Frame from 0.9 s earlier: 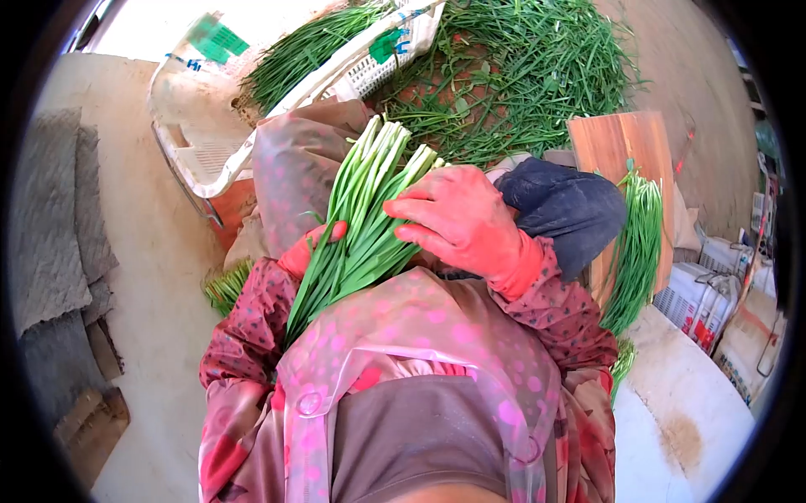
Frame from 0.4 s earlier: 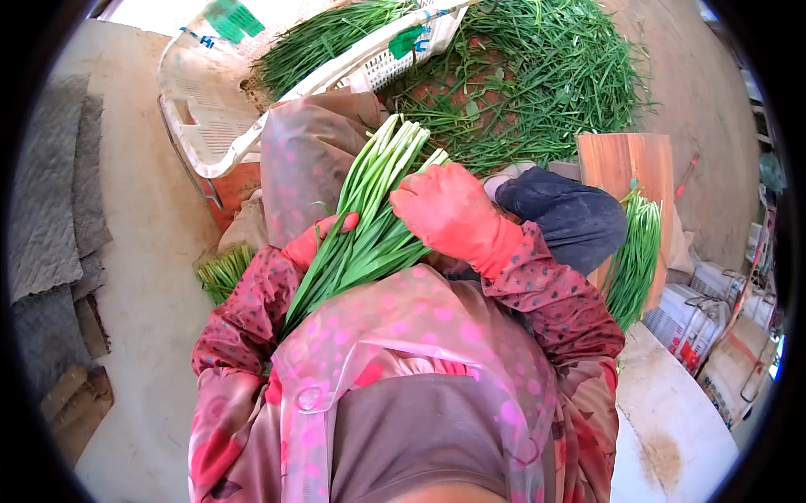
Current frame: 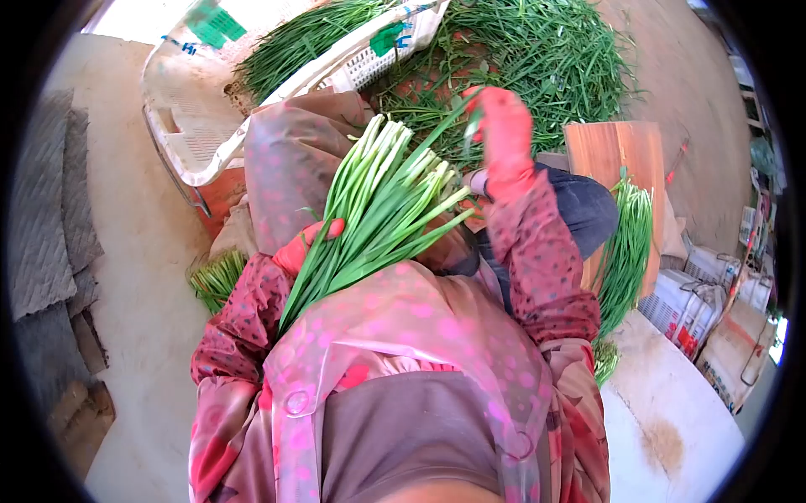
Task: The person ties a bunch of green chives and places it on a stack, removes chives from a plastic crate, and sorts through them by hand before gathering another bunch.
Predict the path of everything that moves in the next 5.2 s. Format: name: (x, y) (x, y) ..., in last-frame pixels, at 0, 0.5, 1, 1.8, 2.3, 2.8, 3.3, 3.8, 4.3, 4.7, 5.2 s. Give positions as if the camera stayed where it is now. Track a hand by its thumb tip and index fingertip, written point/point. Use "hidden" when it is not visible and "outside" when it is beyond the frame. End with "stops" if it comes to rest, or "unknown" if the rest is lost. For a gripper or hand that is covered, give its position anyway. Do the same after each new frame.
bunch of green chives: (365, 220) (371, 214) (381, 221) (357, 233) (357, 242) (506, 60) (487, 65) (477, 52) (472, 81) (484, 89) (601, 141)
left hand: (338, 219)/(374, 225) (347, 217)/(380, 218) (386, 225)/(399, 208) (372, 172)/(383, 161) (384, 192)/(395, 171) (278, 67)/(250, 18) (496, 226)/(516, 197) (447, 117)/(537, 153) (478, 140)/(512, 141) (476, 175)/(501, 178) (470, 187)/(485, 140)
right hand: (480, 95)/(475, 97) (470, 170)/(451, 154) (415, 124)/(402, 104) (416, 123)/(413, 104) (410, 130)/(407, 130) outside outside (444, 204)/(439, 172) (461, 258)/(462, 239) (475, 198)/(468, 190) (402, 277)/(409, 226)

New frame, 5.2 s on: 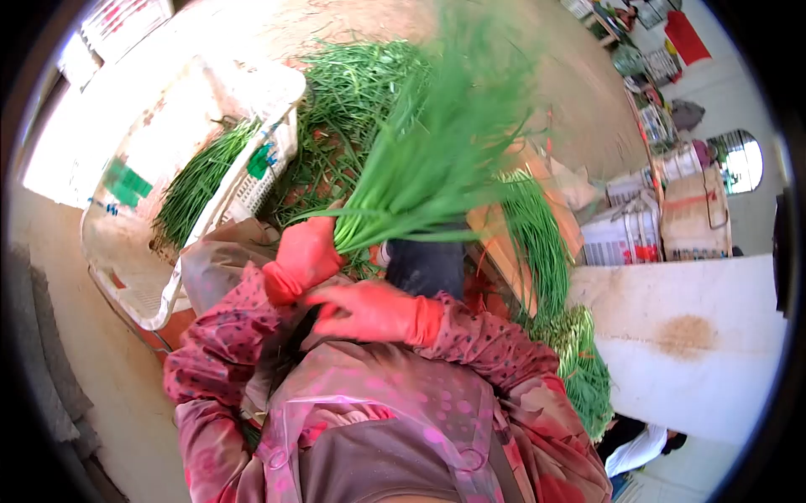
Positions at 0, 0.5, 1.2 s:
bunch of green chives: (428, 157) (373, 200) (492, 304)
left hand: (350, 247)/(345, 208) (252, 150)/(311, 102) (463, 241)/(481, 231)
right hand: (324, 331)/(315, 294) (487, 275)/(486, 253) (516, 336)/(483, 280)

